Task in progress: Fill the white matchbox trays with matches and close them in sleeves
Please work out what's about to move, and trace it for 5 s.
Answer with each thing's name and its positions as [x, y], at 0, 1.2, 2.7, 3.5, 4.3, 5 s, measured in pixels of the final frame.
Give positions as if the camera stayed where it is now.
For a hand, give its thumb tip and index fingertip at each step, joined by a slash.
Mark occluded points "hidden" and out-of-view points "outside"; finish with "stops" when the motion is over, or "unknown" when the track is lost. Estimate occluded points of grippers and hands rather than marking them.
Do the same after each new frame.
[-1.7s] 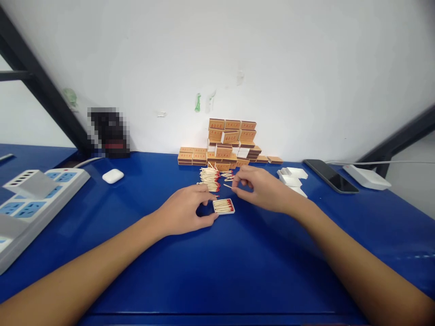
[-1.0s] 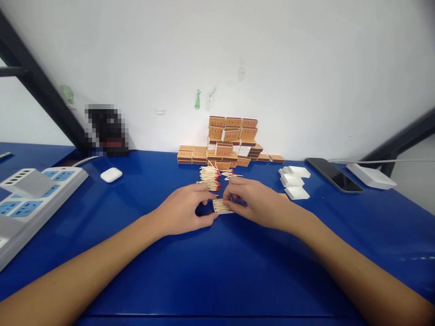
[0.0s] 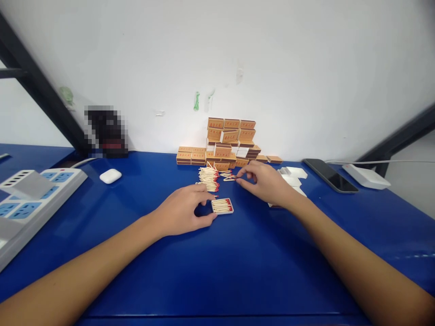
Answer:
red-tipped wooden match: hidden hidden [228, 177] [230, 179] [221, 202] hidden
left hand: [216, 214]/[220, 203] [216, 214]/[220, 203] [215, 214]/[218, 204] [216, 214]/[220, 203] [216, 214]/[212, 210] [215, 214]/[217, 206]
right hand: [240, 179]/[238, 179] [231, 184]/[231, 188] [233, 180]/[233, 184] [239, 178]/[239, 181] [222, 203]/[220, 205] [225, 204]/[225, 209]

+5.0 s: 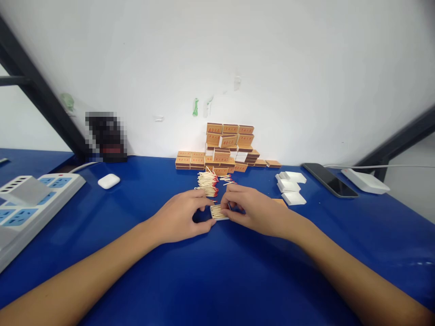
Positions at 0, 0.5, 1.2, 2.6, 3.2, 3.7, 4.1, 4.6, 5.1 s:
white matchbox tray filled with matches: [219, 213] [221, 212] [221, 211] [222, 210] [233, 195] [234, 193] [234, 192] [236, 194] [234, 190]
orange matchbox sleeve: [273, 163] [272, 162] [273, 162] [210, 188] [214, 193] [215, 193] [216, 192] [220, 195] [216, 191]
left hand: [214, 221]/[216, 212] [213, 220]/[219, 208] [212, 219]/[216, 210] [199, 199]/[206, 181] [207, 204]/[212, 185] [211, 203]/[212, 183] [213, 202]/[213, 183] [217, 207]/[215, 186] [214, 200]/[214, 182]
right hand: [223, 211]/[224, 215] [271, 162]/[271, 161] [269, 168]/[275, 168] [229, 218]/[227, 208] [240, 203]/[235, 191] [238, 200]/[234, 189] [233, 199]/[232, 187] [230, 200]/[233, 189] [236, 194]/[231, 182]

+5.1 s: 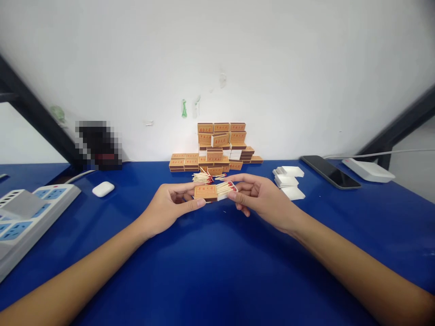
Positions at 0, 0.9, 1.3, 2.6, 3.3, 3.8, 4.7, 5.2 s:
orange matchbox sleeve: [205, 192] [209, 190] [212, 190] [210, 190] [211, 195] [211, 192] [175, 157] [188, 151]
left hand: [206, 202]/[207, 183] [205, 192]/[206, 178] [208, 195]/[210, 179] [208, 196]/[212, 184] [209, 197]/[214, 188] [209, 197]/[212, 185] [175, 158]/[171, 148] [186, 153]/[181, 148]
right hand: [226, 194]/[223, 182] [217, 206]/[219, 175] [217, 209]/[222, 175] [223, 195]/[221, 180] [224, 201]/[213, 192] [224, 198]/[216, 182] [231, 193]/[224, 185] [236, 192]/[229, 189]

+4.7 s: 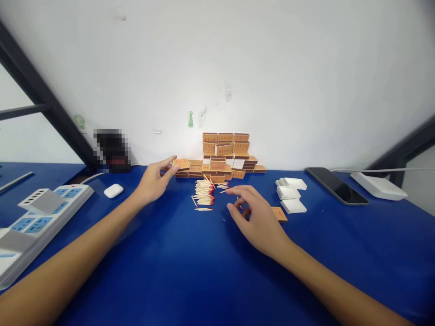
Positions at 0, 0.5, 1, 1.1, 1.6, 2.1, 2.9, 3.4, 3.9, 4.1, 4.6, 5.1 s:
orange matchbox sleeve: [181, 164] [194, 159] stops
white matchbox tray: [289, 193] [289, 193] [289, 193] [289, 193] [289, 193] [285, 187] [224, 224] [222, 221] [222, 221] stops
red-tipped wooden match: [239, 202] [239, 202] [239, 202] [239, 202] [239, 202] [239, 202] [232, 204] [226, 206] [221, 226] stops
left hand: [181, 165]/[178, 156] [192, 160]/[187, 155] [199, 159]/[193, 155] [198, 159]/[192, 156] [192, 185]/[190, 188] [201, 197]/[199, 195] [222, 242]/[214, 216] [218, 230]/[215, 218] [216, 230]/[215, 219] stops
right hand: [232, 203]/[226, 194] [237, 202]/[230, 199] [242, 195]/[236, 196] [251, 187]/[245, 190] [285, 183]/[288, 189] [276, 190]/[295, 181] [234, 204]/[241, 204] [231, 207]/[233, 210] [227, 196]/[225, 192] [224, 192]/[223, 188] [227, 193]/[231, 193] [226, 195]/[233, 197]

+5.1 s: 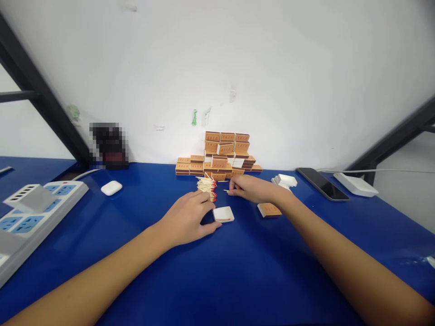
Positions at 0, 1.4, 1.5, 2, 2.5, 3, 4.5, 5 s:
red-tipped wooden match: [228, 191] [227, 218] [227, 218] [226, 220] [226, 220] hidden hidden hidden
right hand: [228, 192]/[234, 194] [232, 217]/[235, 219] [230, 217]/[234, 222] [235, 203]/[235, 202] [233, 203]/[238, 208] [224, 213]/[227, 217] [225, 211]/[228, 217] [227, 184]/[227, 185]

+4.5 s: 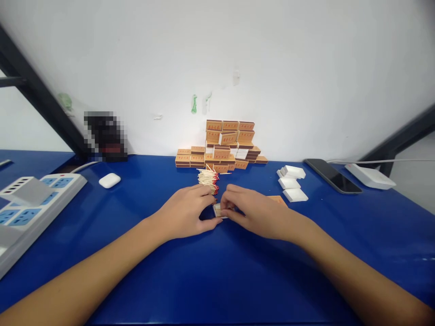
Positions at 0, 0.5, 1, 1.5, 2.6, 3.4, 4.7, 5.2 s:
white matchbox tray: [221, 211] [224, 210] [223, 210] [223, 209] [225, 214] [229, 225] [227, 226] [230, 231]
red-tipped wooden match: hidden [223, 174] [225, 175] [224, 206] hidden hidden hidden hidden
left hand: [222, 217]/[218, 208] [221, 218]/[216, 208] [221, 218]/[216, 208] [219, 216]/[215, 206] [222, 224]/[214, 213] [223, 234]/[214, 224] [223, 238]/[213, 227] [224, 240]/[212, 231]
right hand: [226, 204]/[229, 210] [229, 176]/[229, 177] [232, 175]/[231, 177] [231, 200]/[234, 206] [229, 198]/[232, 205] [224, 200]/[224, 203] [224, 199]/[235, 205] [225, 191]/[231, 196]

